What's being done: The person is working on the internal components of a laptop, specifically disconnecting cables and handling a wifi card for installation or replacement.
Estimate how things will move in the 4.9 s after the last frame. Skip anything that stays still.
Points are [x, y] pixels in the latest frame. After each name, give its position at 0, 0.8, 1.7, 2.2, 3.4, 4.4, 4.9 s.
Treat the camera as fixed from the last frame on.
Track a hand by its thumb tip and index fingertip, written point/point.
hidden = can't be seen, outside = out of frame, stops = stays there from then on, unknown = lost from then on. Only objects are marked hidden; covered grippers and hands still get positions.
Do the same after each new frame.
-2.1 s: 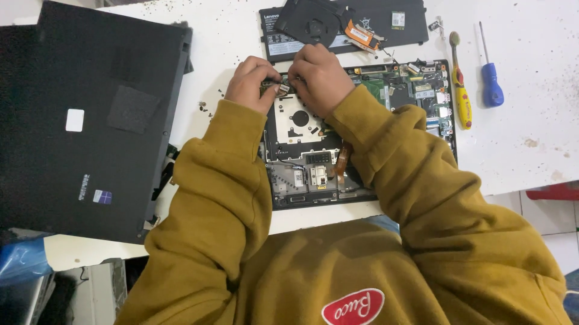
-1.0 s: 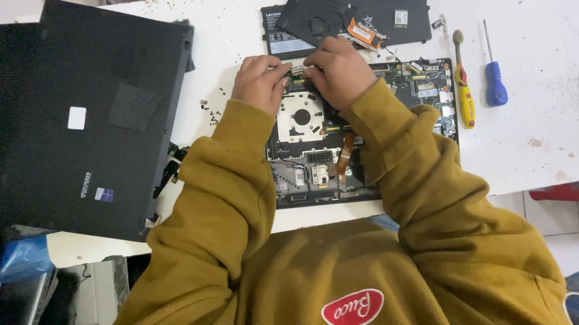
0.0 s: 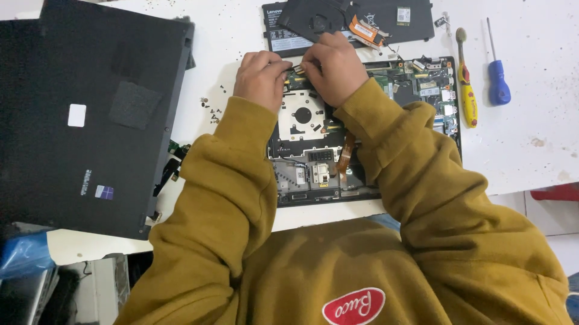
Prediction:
left hand: [282, 72]/[289, 62] [282, 77]/[291, 77] [288, 77]/[293, 66] [284, 78]/[294, 68] [295, 86]/[294, 70] [294, 87]/[290, 76] [294, 86]/[291, 74]
right hand: [305, 61]/[308, 64] [304, 67]/[308, 69] [304, 66]/[305, 68] [305, 66]/[308, 69] [303, 69]/[305, 69] [306, 70]/[302, 75] [306, 72]/[303, 76]

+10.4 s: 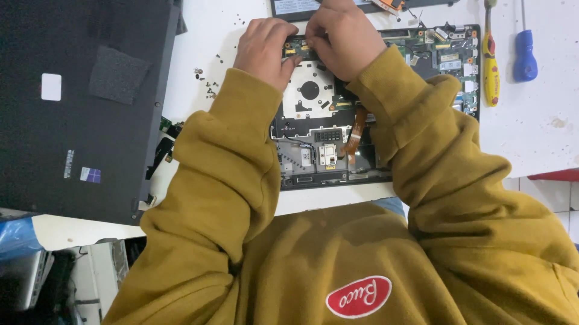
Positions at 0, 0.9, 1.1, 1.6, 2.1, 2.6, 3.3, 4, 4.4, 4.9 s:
left hand: [300, 56]/[295, 31] [300, 57]/[296, 35] [300, 56]/[294, 34] [301, 57]/[293, 32] [299, 57]/[294, 32] [298, 57]/[292, 32] [297, 55]/[299, 51] [288, 51]/[292, 56] [293, 52]/[293, 55] [294, 54]/[301, 45]

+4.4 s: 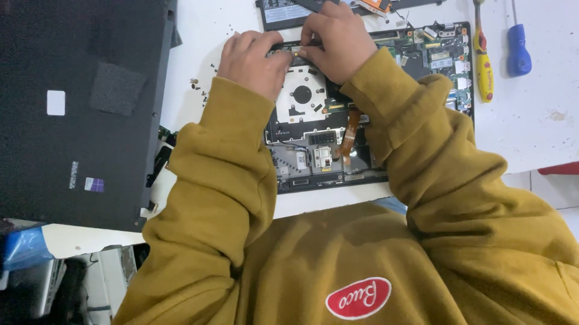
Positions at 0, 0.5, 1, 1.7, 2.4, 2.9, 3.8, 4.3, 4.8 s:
left hand: [285, 60]/[286, 63] [286, 62]/[292, 53] [291, 66]/[291, 48] [285, 68]/[289, 47] [285, 69]/[289, 52] [358, 73]/[363, 52] [370, 62]/[385, 57] [359, 30]/[370, 23] [370, 36]/[379, 29]
right hand: [301, 50]/[310, 41] [299, 47]/[309, 38] outside [350, 50]/[310, 30] [416, 59]/[412, 47] [412, 45]/[411, 40] outside/[445, 5] outside [428, 4]/outside

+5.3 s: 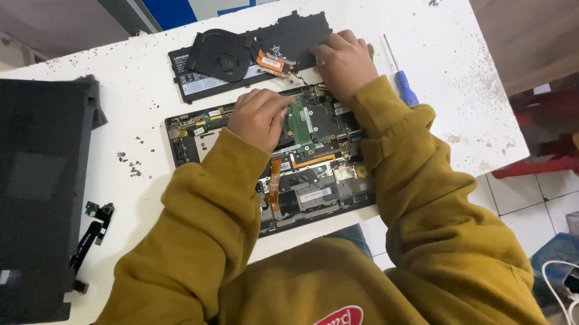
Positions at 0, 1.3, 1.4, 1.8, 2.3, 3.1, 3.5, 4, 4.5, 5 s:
small wifi card with white label: hidden [283, 89] [281, 89] [278, 89] [270, 79] [268, 87] [268, 93] [270, 92] [266, 82] [261, 83]
yellow toothbrush: hidden hidden hidden [358, 52] [339, 71] [300, 109] [296, 113] [290, 110] [293, 105] [285, 116]
left hand: [279, 109]/[293, 102] [274, 101]/[287, 76] [272, 101]/[287, 74] [268, 100]/[281, 71] [259, 86]/[270, 67] [257, 87]/[272, 72] [258, 89]/[272, 80] [258, 88]/[272, 73] [256, 87]/[268, 66] [244, 82]/[261, 67]
right hand: [320, 64]/[311, 51] [368, 70]/[376, 62] [370, 74]/[376, 64] [364, 59]/[361, 40] [306, 93]/[280, 76] [297, 108]/[281, 78] [290, 118]/[277, 84] [288, 124]/[279, 83] [290, 119]/[281, 78] [278, 128]/[269, 92]

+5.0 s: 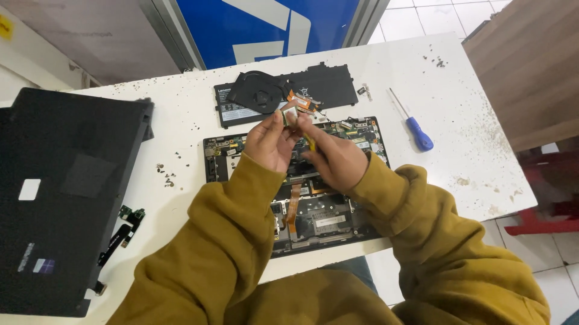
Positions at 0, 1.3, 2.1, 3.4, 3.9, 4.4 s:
small wifi card with white label: [290, 116] [291, 115] [293, 119] [291, 123] [294, 127] [292, 118]
left hand: [278, 113]/[292, 102] [279, 113]/[289, 107] [279, 116]/[295, 108] [277, 111]/[296, 121] [281, 112]/[297, 122] [279, 113]/[291, 121]

